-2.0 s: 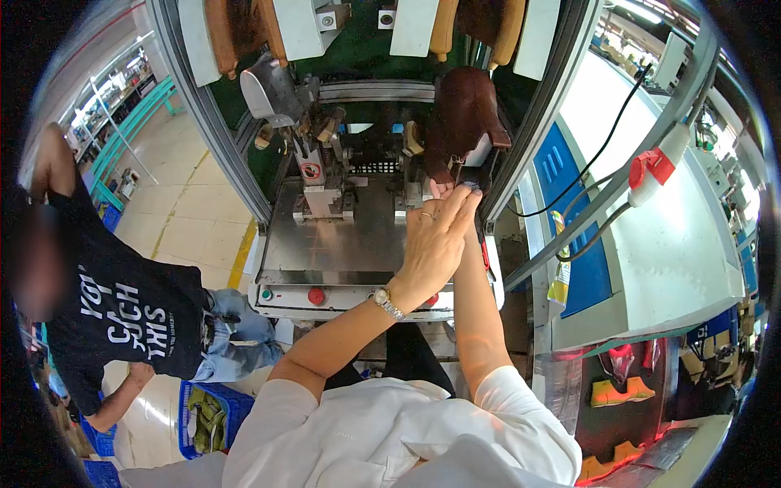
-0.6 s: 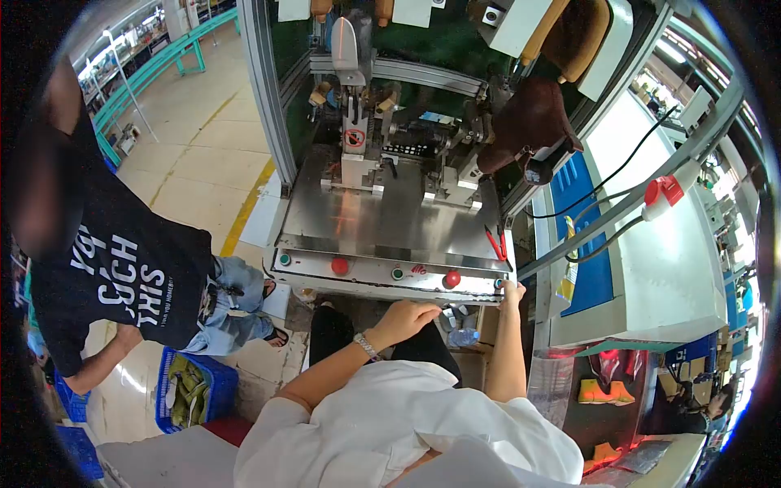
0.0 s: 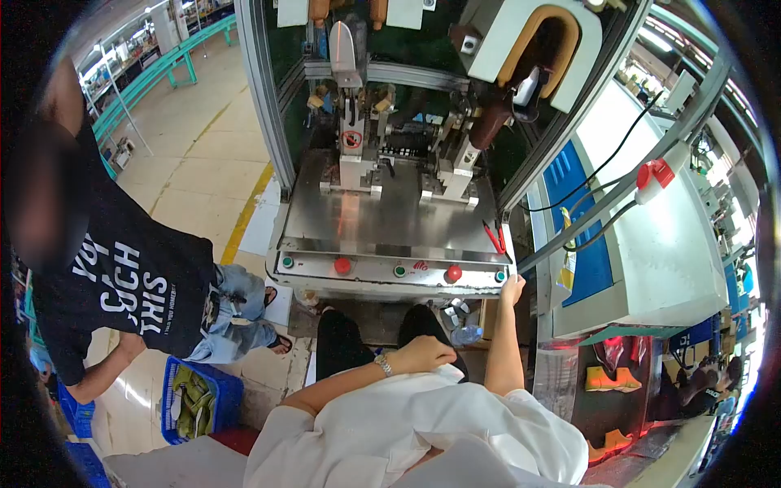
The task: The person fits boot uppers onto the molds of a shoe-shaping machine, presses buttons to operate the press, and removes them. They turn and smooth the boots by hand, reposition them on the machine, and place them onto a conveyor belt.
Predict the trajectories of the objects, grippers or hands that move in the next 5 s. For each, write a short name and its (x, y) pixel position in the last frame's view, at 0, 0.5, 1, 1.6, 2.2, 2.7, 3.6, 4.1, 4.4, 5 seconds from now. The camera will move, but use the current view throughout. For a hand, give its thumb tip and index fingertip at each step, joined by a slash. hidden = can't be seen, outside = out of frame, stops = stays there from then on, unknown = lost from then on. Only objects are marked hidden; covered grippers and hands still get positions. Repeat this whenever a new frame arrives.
left hand: (453, 360)/(452, 358) (445, 366)/(445, 364) (444, 366)/(443, 366) (443, 372)/(443, 369) (442, 370)/(440, 366) (438, 370)/(437, 367) (436, 371)/(435, 368) (435, 370)/(435, 367) (434, 371)/(434, 369) (248, 228)/(250, 220)
right hand: (514, 274)/(518, 275) (514, 275)/(518, 276) (514, 275)/(518, 275) (509, 277)/(506, 275) (515, 272)/(518, 273) (515, 272)/(519, 273) (514, 273)/(519, 274) (514, 273)/(520, 273) (514, 273)/(520, 274) (563, 260)/(557, 255)

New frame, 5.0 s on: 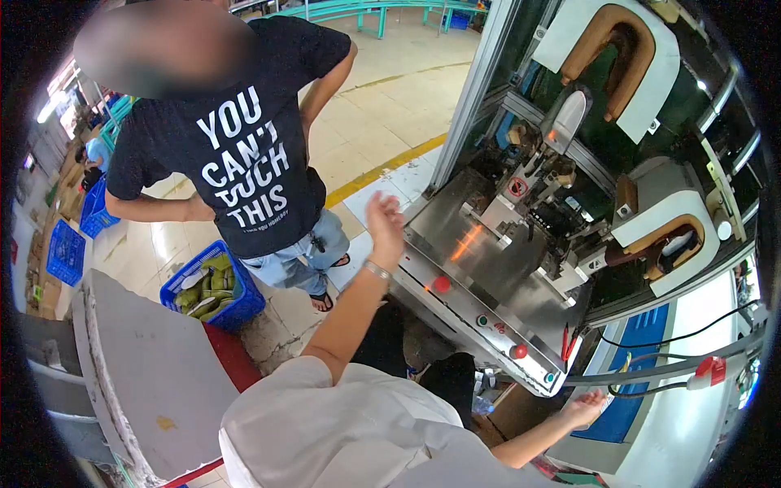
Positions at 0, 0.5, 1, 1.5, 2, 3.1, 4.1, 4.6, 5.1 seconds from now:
brown leather boot upper: (653, 250) (653, 250) (653, 250) (653, 250) (653, 250) (653, 250) (656, 262) (618, 430) outside
brown leather boot upper: outside outside outside outside outside (569, 335) (463, 331) (463, 317) (511, 351)
left hand: (394, 200)/(399, 195) (480, 375)/(480, 375) (481, 424)/(488, 421) outside (528, 430)/(535, 430) (602, 333)/(607, 344) (487, 297)/(497, 295) (489, 287)/(490, 291) (525, 318)/(525, 301)
right hand: (606, 398)/(605, 391) (561, 330)/(559, 323) (582, 402)/(581, 398) outside outside (546, 423)/(553, 407) (687, 297)/(702, 280) (661, 457)/(665, 452) outside

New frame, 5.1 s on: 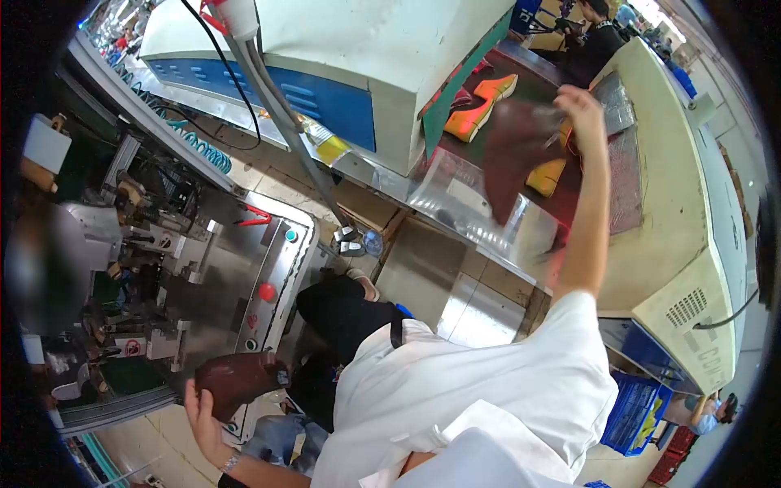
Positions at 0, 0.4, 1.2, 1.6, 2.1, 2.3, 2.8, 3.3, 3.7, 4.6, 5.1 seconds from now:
brown leather boot upper: (519, 146) (544, 107) (516, 107) stops
brown leather boot upper: (238, 381) (228, 339) (184, 386) (124, 292) (115, 233) (81, 232) (94, 230) (99, 222) (100, 219) (96, 227) (96, 227)
left hand: (201, 391)/(194, 375) (174, 351)/(165, 320) (140, 388)/(132, 359) (67, 353)/(64, 315) (78, 272)/(70, 276) (93, 314)/(63, 304) (133, 298)/(96, 275) (151, 293)/(111, 269) (154, 286)/(115, 260) (167, 324)/(157, 314) (195, 315)/(188, 303)
right hand: (560, 97)/(562, 88) (537, 83)/(541, 78) (158, 351)/(158, 356) (78, 234)/(78, 240) (102, 198)/(102, 205) (153, 249)/(145, 254) (154, 254)/(147, 247) (153, 238)/(147, 238) (156, 232)/(150, 235) (285, 227)/(287, 198) (292, 229)/(298, 200)

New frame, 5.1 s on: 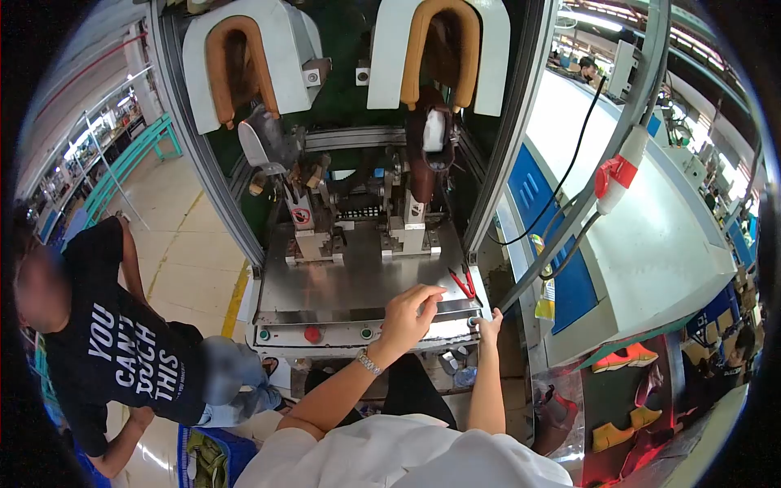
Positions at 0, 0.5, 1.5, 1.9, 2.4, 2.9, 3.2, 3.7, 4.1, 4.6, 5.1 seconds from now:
brown leather boot upper: (555, 420) (555, 420) (555, 420) (563, 418) (503, 343) (431, 337) (392, 353) (350, 339) (350, 337) (338, 346) (324, 349)
left hand: (434, 299)/(443, 290) (440, 321)/(447, 317) (413, 382)/(421, 376) (462, 379)/(469, 371) (479, 318)/(495, 321) (396, 317)/(416, 310) (371, 319)/(389, 320) (317, 312)/(330, 307) (313, 327)/(327, 322) (315, 349)/(329, 344) (295, 344)/(312, 342)
right hand: (475, 319)/(495, 309) (492, 318)/(499, 319) (582, 442)/(587, 447) (584, 410)/(579, 403) (518, 358)/(503, 343) (459, 298)/(442, 291) (414, 306)/(407, 304) (426, 284)/(410, 286) (410, 302)/(404, 304) (364, 319)/(376, 328) (346, 317)/(354, 323)

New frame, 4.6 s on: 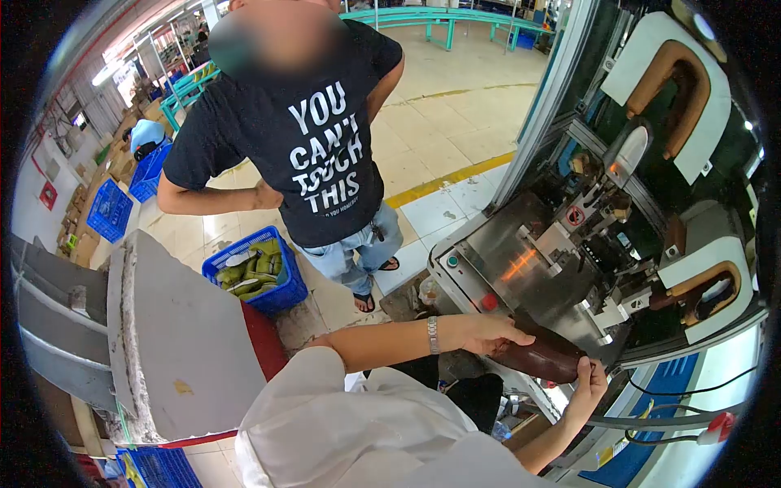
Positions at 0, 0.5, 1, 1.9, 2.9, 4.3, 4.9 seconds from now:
brown leather boot upper: (539, 351) (533, 345) (521, 349) (540, 325) (547, 319) (506, 321) (490, 330)
left hand: (529, 339)/(534, 342) (531, 325)/(534, 332) (516, 321)/(513, 329) (532, 311)/(525, 312) (535, 286)/(529, 285) (512, 271)/(511, 266) (502, 267)/(507, 270)
right hand: (584, 358)/(578, 370) (575, 344)/(571, 351) (566, 348)/(561, 354) (581, 346)/(574, 350) (586, 332)/(588, 328) (646, 431)/(649, 422) (678, 450)/(684, 443)

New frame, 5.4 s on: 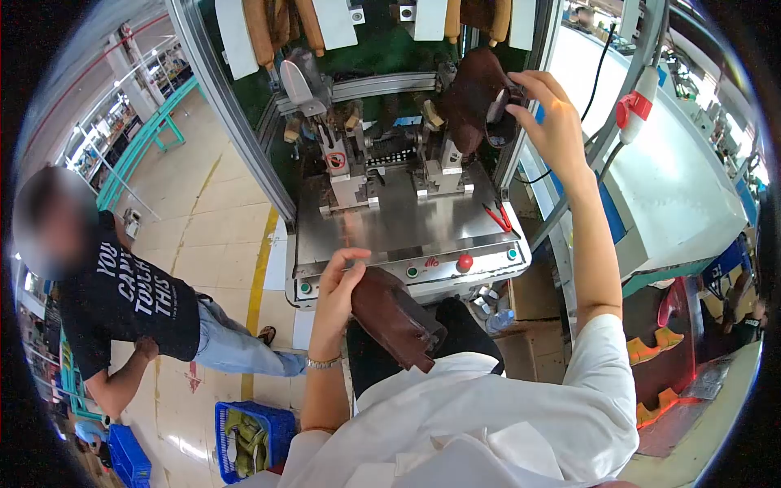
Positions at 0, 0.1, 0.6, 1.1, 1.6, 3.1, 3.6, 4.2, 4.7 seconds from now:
brown leather boot upper: (478, 98) (482, 99) (498, 273) (361, 276) (319, 247) (471, 246) (615, 362) (625, 360) (644, 357)
brown leather boot upper: (394, 317) (398, 317) (385, 362) (380, 354) (320, 325) (299, 280) (459, 274) (466, 305) (476, 215)
left hand: (362, 263)/(368, 255) (370, 262)/(377, 255) (402, 298)/(399, 272) (351, 278)/(319, 253) (287, 277)/(298, 268) (264, 287)/(252, 255) (437, 247)/(435, 205) (471, 243)/(473, 218) (424, 188)/(435, 176)
right hand: (520, 104)/(520, 82) (526, 96)/(521, 79) (516, 198)/(499, 186) (334, 241)/(311, 227) (339, 211)/(340, 206) (486, 248)/(485, 231) (630, 350)/(633, 347) (531, 253)/(501, 227) (486, 178)/(471, 170)

